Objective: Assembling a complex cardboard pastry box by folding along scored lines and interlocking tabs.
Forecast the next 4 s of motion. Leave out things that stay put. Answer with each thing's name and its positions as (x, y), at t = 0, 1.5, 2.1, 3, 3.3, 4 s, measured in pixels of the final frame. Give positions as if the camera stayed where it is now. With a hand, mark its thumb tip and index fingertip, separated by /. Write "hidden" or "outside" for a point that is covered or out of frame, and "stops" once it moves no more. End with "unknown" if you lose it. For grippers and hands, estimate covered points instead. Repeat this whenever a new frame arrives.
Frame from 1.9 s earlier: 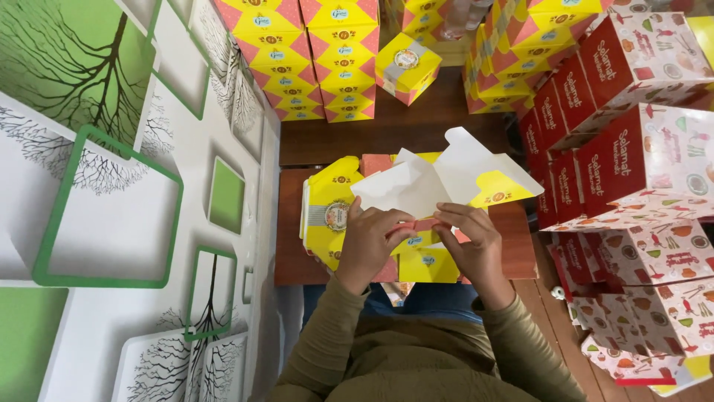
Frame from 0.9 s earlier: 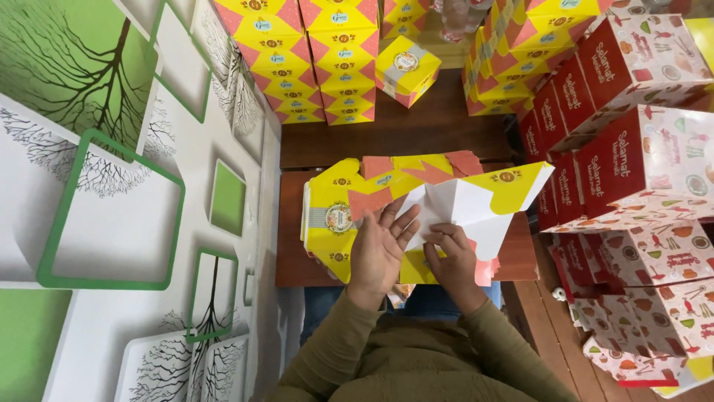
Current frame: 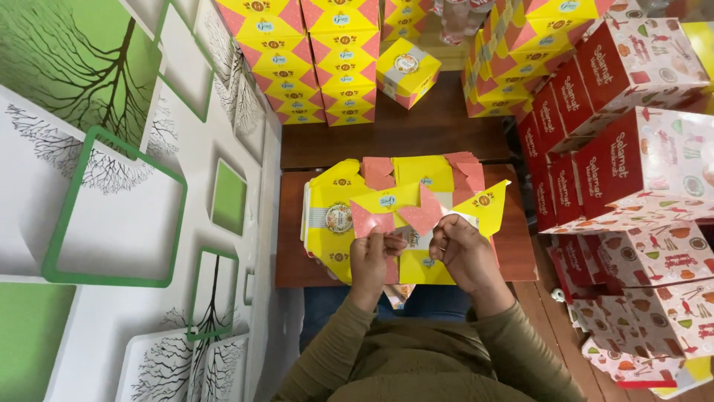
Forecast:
yellow and pink cardboard pastry box: (418, 212) (423, 210) (426, 212) (439, 196) (427, 184) (404, 231)
left hand: (379, 229)/(399, 240) (382, 224)/(393, 227) (391, 223)/(401, 230) (400, 222)/(403, 230) (408, 240)/(401, 234) (380, 241)/(350, 193)
right hand: (451, 225)/(442, 225) (438, 226)/(435, 234) (438, 224)/(435, 234) (423, 214)/(424, 215) (418, 214)/(423, 203) (438, 243)/(429, 245)

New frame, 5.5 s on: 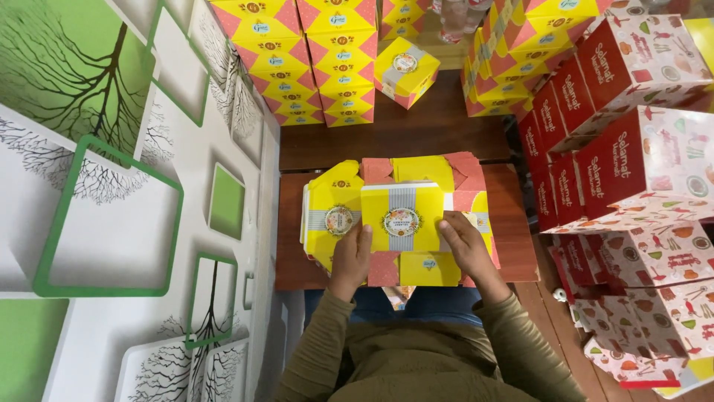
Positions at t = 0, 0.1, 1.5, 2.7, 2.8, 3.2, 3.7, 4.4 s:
yellow and pink cardboard pastry box: (403, 219) (403, 219) (379, 216) (408, 218) (413, 220) (413, 220) (398, 218) (400, 220)
left hand: (369, 224)/(377, 224) (368, 225)/(377, 222) (320, 235)/(340, 202) (385, 277)/(353, 196) (400, 272)/(363, 197) (404, 263)/(363, 197) (405, 253)/(362, 196) (409, 253)/(369, 200)
right hand: (440, 222)/(429, 223) (440, 221)/(428, 222) (416, 257)/(421, 219) (437, 261)/(446, 218) (435, 256)/(437, 220) (438, 257)/(437, 222) (455, 235)/(443, 227) (427, 235)/(424, 226)

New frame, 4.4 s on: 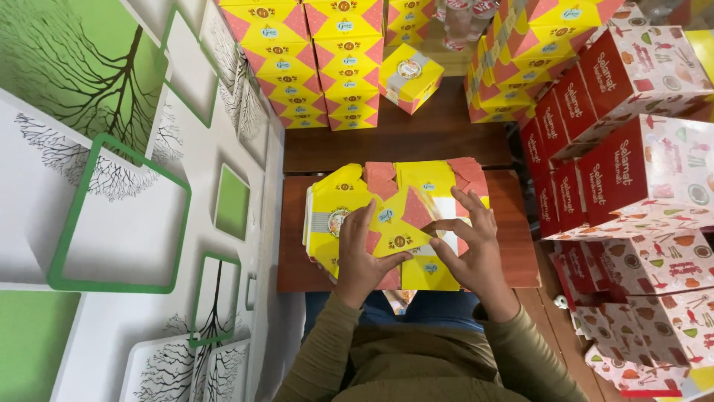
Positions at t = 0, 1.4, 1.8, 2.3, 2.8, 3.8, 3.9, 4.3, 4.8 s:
yellow and pink cardboard pastry box: (404, 222) (402, 221) (401, 221) (397, 220) (397, 221) (387, 225) (387, 225) (394, 225) (396, 227)
left hand: (412, 255)/(373, 202) (411, 254)/(370, 199) (409, 252)/(369, 199) (400, 249)/(361, 203) (392, 249)/(356, 204) (367, 233)/(344, 197) (366, 232)/(344, 197) (371, 231)/(354, 196) (375, 228)/(356, 199)
right hand: (430, 237)/(427, 228) (421, 241)/(416, 229) (419, 240)/(414, 236) (433, 227)/(436, 215) (433, 232)/(431, 225) (415, 238)/(412, 226) (414, 240)/(410, 229) (420, 237)/(425, 204) (422, 235)/(423, 203)

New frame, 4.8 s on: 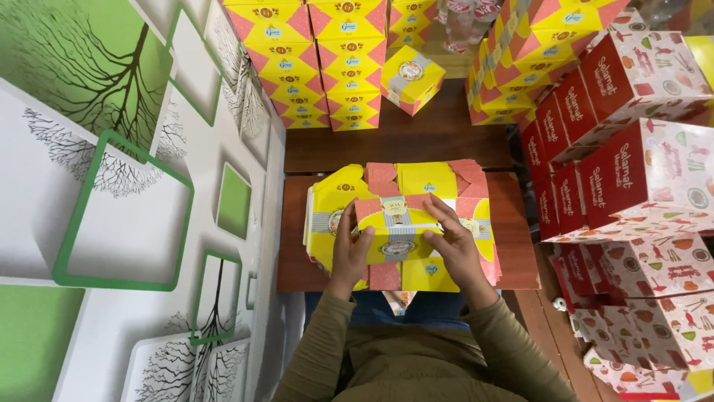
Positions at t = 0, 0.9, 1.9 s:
right hand: (423, 236)/(425, 204) (428, 229)/(432, 197) (429, 233)/(439, 200)

